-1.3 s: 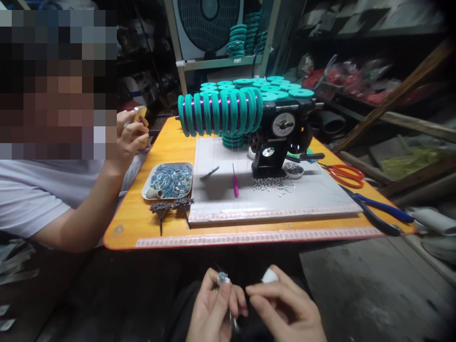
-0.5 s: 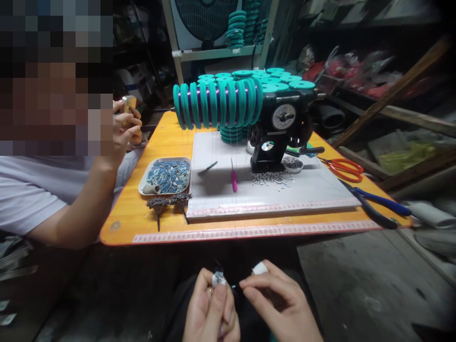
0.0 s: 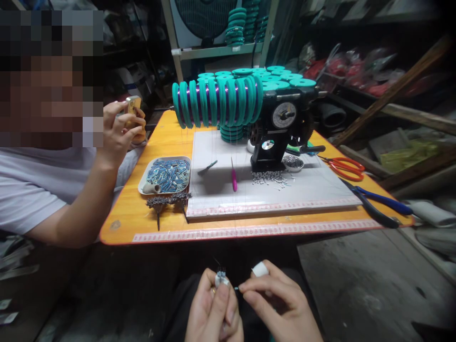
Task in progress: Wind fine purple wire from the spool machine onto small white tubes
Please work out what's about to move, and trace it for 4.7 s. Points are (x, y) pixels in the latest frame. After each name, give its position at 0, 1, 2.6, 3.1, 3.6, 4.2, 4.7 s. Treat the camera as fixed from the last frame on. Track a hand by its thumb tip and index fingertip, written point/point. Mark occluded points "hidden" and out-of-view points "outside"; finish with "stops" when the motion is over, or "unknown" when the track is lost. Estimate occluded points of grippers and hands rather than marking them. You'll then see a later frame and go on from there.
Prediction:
bunch of small tubes with fine wire: (222, 278) (224, 279) (200, 277) (231, 290) (222, 285) (221, 283) (225, 284)
left hand: (229, 280)/(224, 297) (231, 281)/(227, 300) (199, 275)/(195, 289) (238, 292)/(230, 307) (227, 286)/(223, 305) (226, 284)/(223, 303) (229, 288)/(229, 300)
right hand: (244, 291)/(238, 294) (243, 288)/(238, 291) (255, 290)/(265, 301) (240, 285)/(232, 287) (243, 295)/(236, 295) (241, 294)/(232, 298) (244, 292)/(234, 294)

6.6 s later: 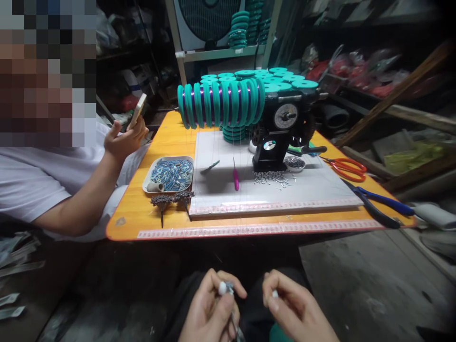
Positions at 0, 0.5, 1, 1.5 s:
bunch of small tubes with fine wire: (228, 288) (237, 288) (222, 279) (225, 281)
left hand: (236, 290)/(231, 299) (245, 291)/(238, 304) (227, 279)/(222, 299) (230, 281)/(228, 297)
right hand: (263, 292)/(264, 310) (244, 285)/(238, 292) (241, 290)/(233, 294) (240, 292)/(235, 297)

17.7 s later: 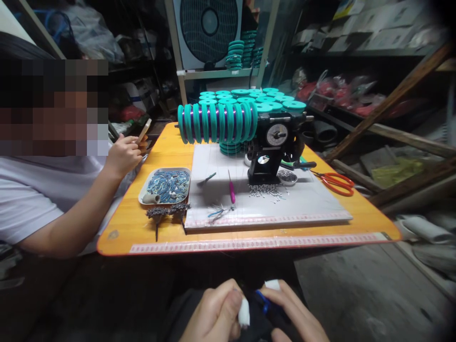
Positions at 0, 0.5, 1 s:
small blue tube: hidden (249, 296) (273, 315)
left hand: (245, 288)/(238, 322) (255, 295)/(254, 336) (263, 308)/outside

